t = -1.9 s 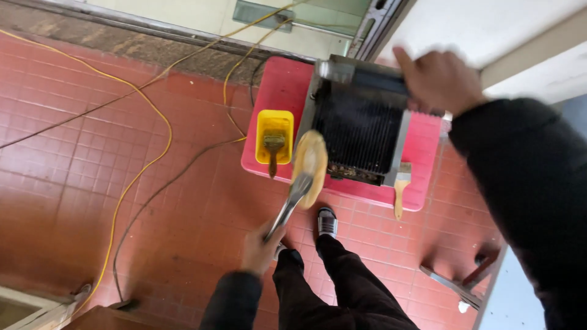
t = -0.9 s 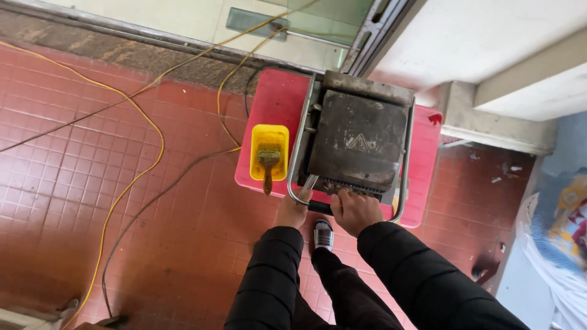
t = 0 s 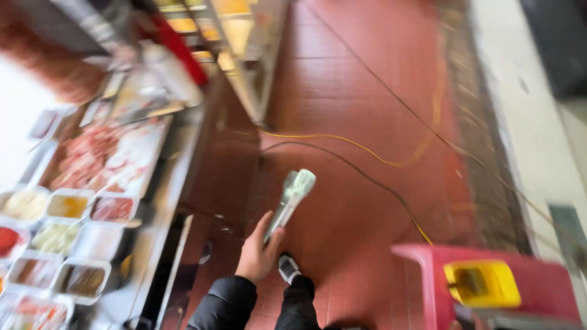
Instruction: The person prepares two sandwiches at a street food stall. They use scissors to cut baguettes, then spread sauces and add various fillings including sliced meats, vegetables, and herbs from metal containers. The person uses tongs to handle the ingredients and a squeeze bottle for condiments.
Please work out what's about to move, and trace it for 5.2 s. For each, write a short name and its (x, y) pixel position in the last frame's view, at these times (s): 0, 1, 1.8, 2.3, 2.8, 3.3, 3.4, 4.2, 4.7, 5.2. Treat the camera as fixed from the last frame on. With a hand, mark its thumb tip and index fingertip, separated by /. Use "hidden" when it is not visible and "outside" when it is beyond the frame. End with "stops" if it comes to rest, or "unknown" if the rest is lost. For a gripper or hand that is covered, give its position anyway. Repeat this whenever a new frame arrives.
metal tongs with slotted tips: (288, 204) (122, 169) stops
golden baguette roll: hidden outside outside (91, 222) (193, 189) (214, 173) (212, 164) (205, 116) (209, 152) (214, 152)
black-handled scissors: hidden outside outside outside outside outside (193, 281) (209, 184) (201, 186) (203, 179)
left hand: (280, 231)/(271, 213) (99, 203)/(92, 212) outside (116, 328)/outside outside (192, 309)/outside (212, 274)/(211, 283) (239, 200)/(229, 208) (224, 192)/(227, 199) (228, 188)/(231, 194)
right hand: (455, 300)/(469, 294) (133, 158)/(132, 162) (2, 270)/(3, 274) (84, 198)/(87, 222) (191, 163)/(185, 187) (211, 145)/(211, 167) (212, 137)/(204, 163) (210, 94)/(200, 115) (211, 134)/(208, 154) (222, 137)/(217, 160)

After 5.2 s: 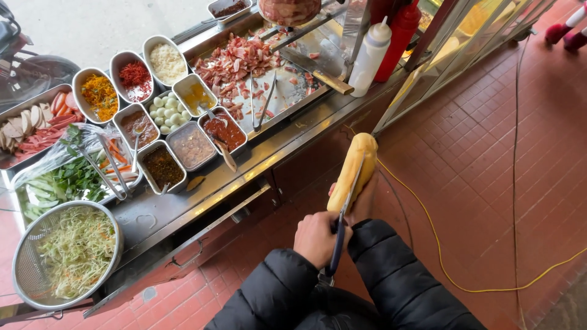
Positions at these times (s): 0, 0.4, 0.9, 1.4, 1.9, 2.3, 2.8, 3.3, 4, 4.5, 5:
golden baguette roll: (353, 172) (358, 173) (354, 190) (351, 194) (339, 185) (288, 201) (252, 201) (256, 180) (245, 198) (236, 207) (237, 164)
black-handled scissors: (342, 215) (352, 212) (355, 227) (351, 231) (245, 264) (158, 242) (150, 213) stops
left hand: (347, 230)/(343, 235) (358, 221)/(351, 226) (358, 238)/(351, 244) (352, 241)/(347, 248) (256, 285)/(255, 271) (174, 258)/(151, 249) (249, 225)/(227, 188) (253, 203)/(235, 165) (229, 181)/(220, 162) (208, 184)/(206, 167) (204, 148)/(201, 133)
right hand: (374, 167)/(345, 175) (378, 178)/(345, 179) (382, 169)/(348, 177) (376, 173)/(355, 178) (367, 155)/(342, 156) (286, 174)/(276, 186) (246, 183)/(264, 159) (260, 202)/(269, 153) (261, 199)/(256, 175) (242, 177)/(241, 181) (241, 146)/(232, 148)

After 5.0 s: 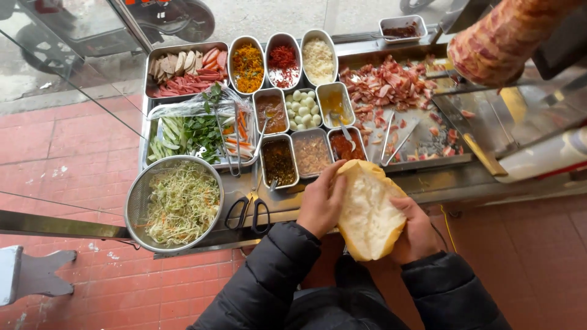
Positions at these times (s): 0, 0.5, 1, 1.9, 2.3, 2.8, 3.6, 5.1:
golden baguette roll: (370, 209) (421, 125) (410, 111) (396, 113) (382, 114) (395, 107) (399, 123) (321, 97)
small metal butter spoon: (343, 129) (343, 129) (331, 109) (328, 110) (369, 99) (386, 128) (347, 107) (347, 107)
long-handled metal spoon: (262, 134) (262, 134) (262, 134) (262, 134) (262, 134) (262, 134) (262, 134) (280, 110)
left hand: (346, 177)/(346, 159) (356, 134)/(341, 115) (335, 106)/(335, 105) (317, 97)/(324, 102) (368, 108)/(373, 102) (385, 143)/(387, 133) (339, 105)/(328, 109) (289, 115)/(284, 109)
right hand: (386, 194)/(368, 187) (434, 102)/(429, 94) (420, 89)/(414, 85) (407, 91)/(405, 88) (392, 92)/(390, 90) (409, 87)/(402, 83) (412, 110)/(407, 95) (323, 77)/(325, 70)

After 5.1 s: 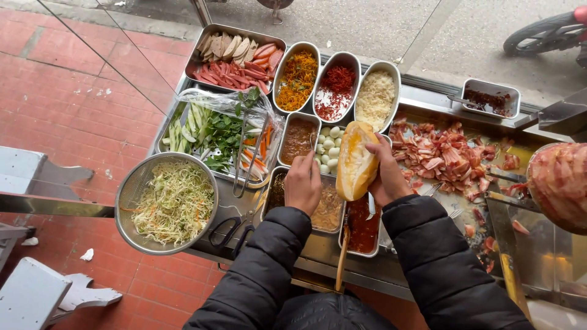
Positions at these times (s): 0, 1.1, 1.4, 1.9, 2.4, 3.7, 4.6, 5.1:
golden baguette roll: (357, 160) (352, 155) (338, 150) (332, 154) (338, 161) (345, 160) (340, 168) (342, 188)
long-handled metal spoon: (311, 147) (302, 143) (288, 144) (319, 174) (312, 181) (294, 150) (326, 204) (294, 160)
left hand: (315, 163)/(314, 151) (289, 155)/(294, 148) (268, 162)/(276, 154) (307, 208)/(317, 194) (297, 189)/(308, 181) (276, 158)/(284, 154) (307, 234)/(323, 219) (282, 152)/(290, 152)
right hand: (367, 143)/(374, 129) (359, 133)/(372, 126) (345, 128)/(361, 123) (339, 132)/(347, 123) (349, 149)/(352, 128) (353, 144)/(362, 130) (346, 148)/(341, 144) (352, 182)/(344, 150)

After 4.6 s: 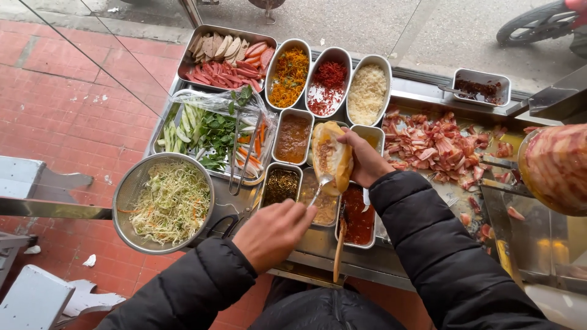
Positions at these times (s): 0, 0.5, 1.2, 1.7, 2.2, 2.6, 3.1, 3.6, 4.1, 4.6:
golden baguette roll: (331, 158) (334, 178) (354, 170) (364, 170) (339, 187) (331, 184) (319, 184) (334, 172) (342, 171) (406, 213)
long-handled metal spoon: (316, 193) (283, 151) (275, 137) (276, 156) stops
metal sauce spoon: hidden (265, 219) (265, 219) (265, 219) (270, 202) (271, 199) (270, 198) (309, 205) (266, 200) (256, 207)
left hand: (299, 223)/(314, 208) (271, 144)/(279, 143) (262, 135)/(269, 134) (241, 200)/(237, 188) (277, 192)/(276, 187) (261, 218)/(262, 206) (245, 217)/(248, 207) (306, 245)/(305, 227) (244, 225)/(250, 215) (272, 233)/(253, 212)
right hand: (336, 138)/(331, 134) (343, 171)/(335, 141) (363, 160)/(362, 134) (379, 159)/(370, 146) (348, 176)/(345, 157) (339, 173)/(349, 153) (323, 185)/(338, 156) (344, 178)/(342, 150) (349, 188)/(364, 147) (407, 243)/(441, 194)

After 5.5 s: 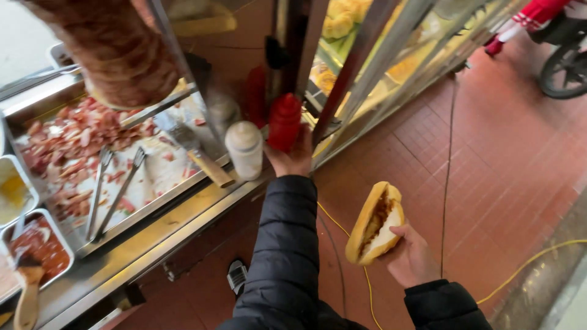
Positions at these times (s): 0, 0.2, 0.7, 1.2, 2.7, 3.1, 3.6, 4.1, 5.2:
golden baguette roll: (375, 223) (376, 224) (319, 217) (306, 234) (371, 224) (292, 213) (85, 224) (25, 215) outside
red squeeze bottle: (284, 124) (303, 139) (279, 163) (275, 156) (283, 117) (279, 123) hidden hidden hidden
left hand: (263, 134)/(282, 122) (286, 127)/(297, 123) (319, 173)/(277, 146) (307, 164)/(272, 138) (257, 127)/(277, 115) (206, 211)/(220, 204) outside outside outside
right hand: (390, 229)/(383, 208) (391, 227)/(383, 210) (325, 214)/(325, 184) (312, 226)/(306, 193) (384, 221)/(370, 207) (302, 209)/(287, 195) (88, 210)/(83, 209) (19, 201)/(28, 197) outside

